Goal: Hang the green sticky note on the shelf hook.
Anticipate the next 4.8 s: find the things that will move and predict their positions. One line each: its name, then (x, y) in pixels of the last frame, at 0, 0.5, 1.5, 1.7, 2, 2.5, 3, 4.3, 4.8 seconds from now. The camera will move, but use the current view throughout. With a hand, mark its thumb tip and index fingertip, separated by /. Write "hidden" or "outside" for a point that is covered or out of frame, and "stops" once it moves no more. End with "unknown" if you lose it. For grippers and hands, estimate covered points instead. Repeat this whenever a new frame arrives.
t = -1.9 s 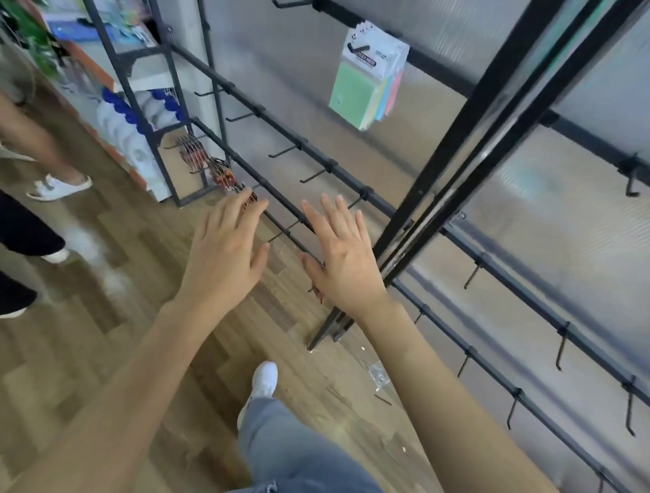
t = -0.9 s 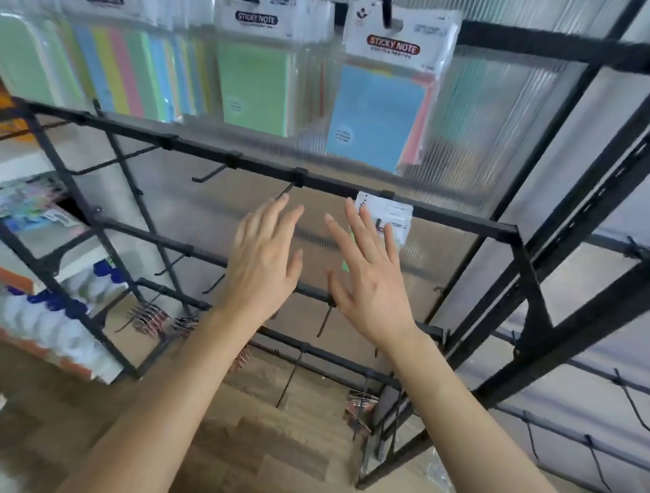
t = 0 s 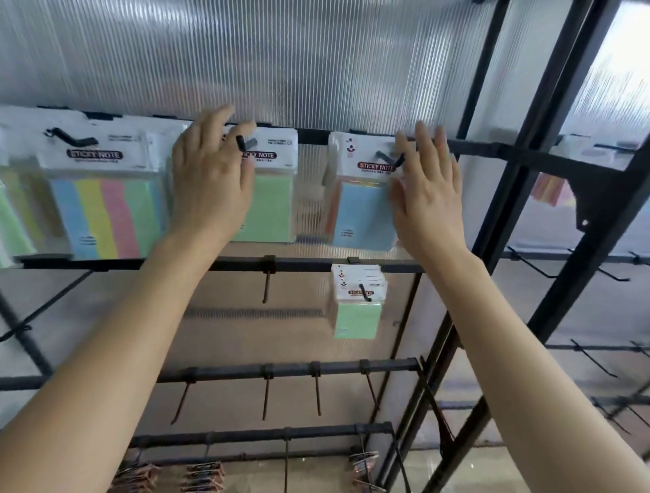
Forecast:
green sticky note pack: (264, 188) (261, 187) (250, 196) (264, 231) (309, 276) (433, 329) (630, 368) outside (641, 230)
blue sticky note pack: (366, 193) (367, 195) (392, 207) (396, 236) (420, 282) (534, 333) outside outside outside
left hand: (244, 154)/(241, 124) (247, 139)/(236, 135) (229, 134)/(223, 141) (245, 167)/(239, 170) (301, 225)/(289, 231) (438, 281)/(416, 286) (640, 322)/(611, 328) (649, 223)/(648, 226) (638, 202)/(626, 206)
right hand: (399, 178)/(403, 130) (398, 156)/(400, 151) (435, 149)/(428, 157) (436, 172)/(431, 180) (460, 230)/(457, 236) (589, 288)/(578, 295) outside outside outside

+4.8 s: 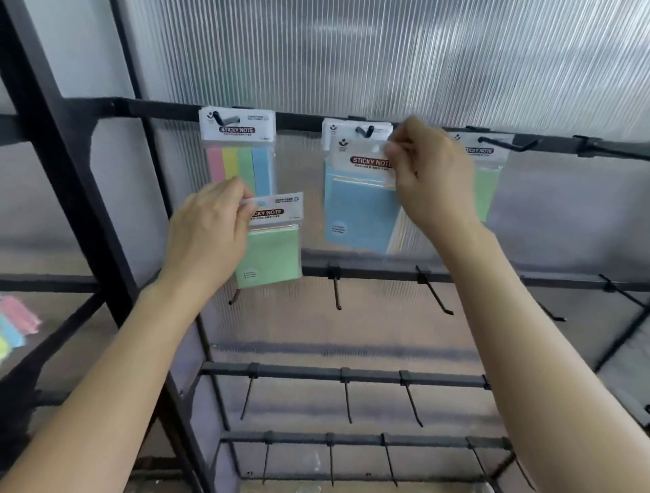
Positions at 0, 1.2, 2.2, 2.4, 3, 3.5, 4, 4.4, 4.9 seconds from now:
green sticky note pack: (269, 241) (267, 245) (380, 270) (425, 252) (511, 193) (500, 184) (466, 179) stops
blue sticky note pack: (364, 197) (353, 172) (342, 174) stops
left hand: (248, 199)/(242, 205) (246, 204)/(241, 210) (367, 231)/(362, 236) (421, 208)/(415, 216) (521, 137)/(517, 148) (518, 128)/(504, 132) (479, 137)/(471, 135) (463, 146)/(457, 135) (440, 271)/(435, 229)
right hand: (392, 140)/(392, 145) (374, 133)/(387, 107) (467, 248)/(487, 200) (499, 243)/(519, 198) (544, 247)/(560, 195) (550, 253)/(561, 200) (531, 239)/(548, 188) (519, 243)/(531, 194) (482, 300)/(480, 253)

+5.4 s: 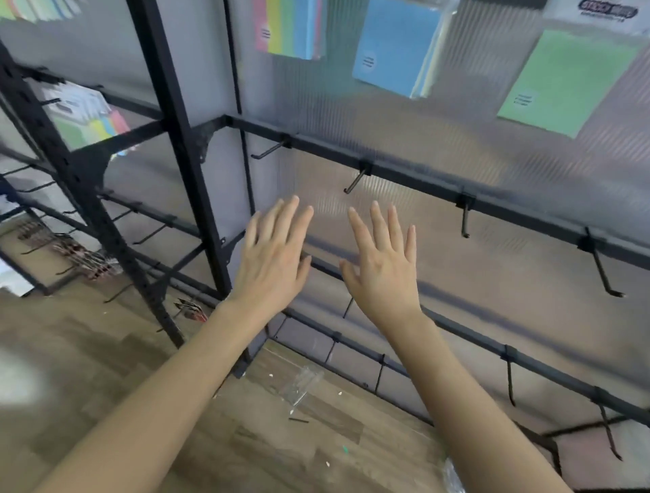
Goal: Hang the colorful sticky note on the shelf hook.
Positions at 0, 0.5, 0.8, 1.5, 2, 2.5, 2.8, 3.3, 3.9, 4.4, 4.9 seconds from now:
left hand: (302, 258)/(304, 209) (88, 286)/(79, 238) outside outside outside outside outside outside outside outside outside
right hand: (345, 253)/(353, 204) (137, 286)/(134, 234) (38, 288)/(24, 236) outside outside outside outside outside outside outside outside

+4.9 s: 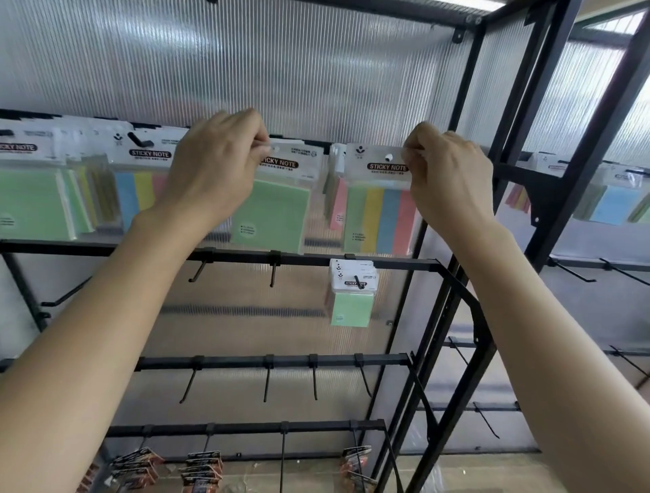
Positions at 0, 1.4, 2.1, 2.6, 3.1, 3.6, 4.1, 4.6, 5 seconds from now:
green sticky note pack: (275, 199) (525, 356) outside (591, 260) (540, 234) (528, 225) (528, 230) (543, 247) (583, 263)
colorful striped sticky note pack: (381, 201) (634, 376) outside outside (569, 202) (558, 186) (531, 185) (547, 188) (547, 188)
left hand: (267, 140)/(258, 140) (528, 319)/(520, 322) outside (591, 234)/(588, 237) (537, 208)/(533, 211) (526, 199)/(519, 201) (526, 205)/(521, 208) (541, 223)/(541, 227) (585, 237)/(584, 240)
right hand: (419, 147)/(415, 152) outside outside outside (608, 171)/(599, 172) (597, 158)/(591, 163) (565, 158)/(564, 161) (590, 194)/(587, 172) (632, 236)/(633, 213)

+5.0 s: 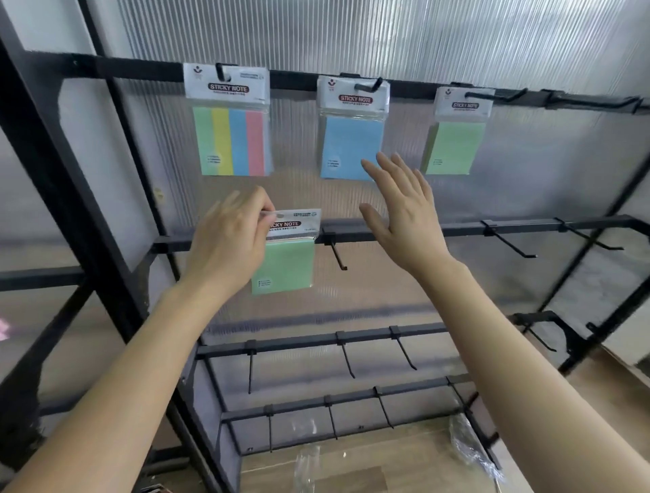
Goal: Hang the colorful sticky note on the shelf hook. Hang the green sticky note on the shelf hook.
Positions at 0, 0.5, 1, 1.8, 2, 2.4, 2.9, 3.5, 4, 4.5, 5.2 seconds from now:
green sticky note pack: (285, 252) (411, 211) (495, 141) (462, 132) (452, 132) stops
left hand: (266, 212)/(263, 217) (406, 171)/(403, 177) (503, 85)/(494, 95) (470, 88)/(460, 87) (457, 92)/(452, 88) (446, 127)/(442, 91) (433, 263)/(419, 228) outside outside outside outside
right hand: (363, 199)/(366, 160) (481, 194)/(484, 160) (529, 174)/(525, 141) (520, 183)/(518, 145) (517, 182)/(514, 147) (508, 197)/(513, 154) (466, 282)/(450, 240) outside/(305, 448) outside outside outside

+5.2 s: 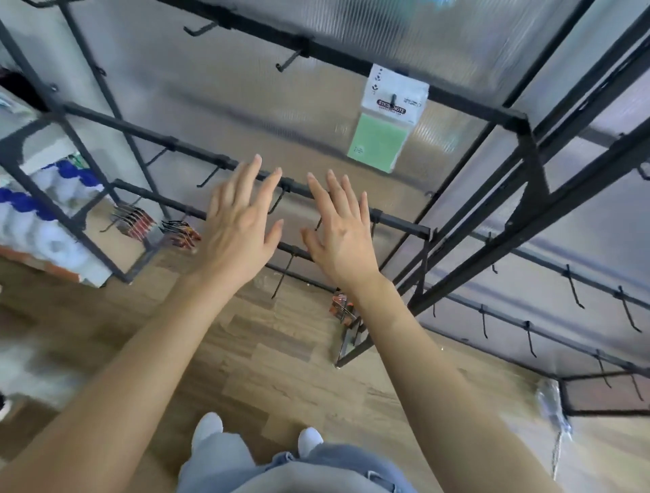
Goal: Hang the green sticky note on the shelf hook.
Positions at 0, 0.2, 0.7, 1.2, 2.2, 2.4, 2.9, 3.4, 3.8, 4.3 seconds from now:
green sticky note pack: hidden outside outside outside outside outside outside (328, 69) (421, 142) (603, 209)
colorful striped sticky note pack: hidden outside outside outside outside outside outside (457, 121) (547, 192) outside
left hand: (279, 220)/(272, 171) (246, 177)/(246, 121) outside outside outside outside outside outside (439, 56)/(433, 57) outside
right hand: (308, 227)/(313, 173) (281, 186)/(291, 133) (353, 44)/outside outside outside outside outside (537, 17)/(530, 32) outside outside

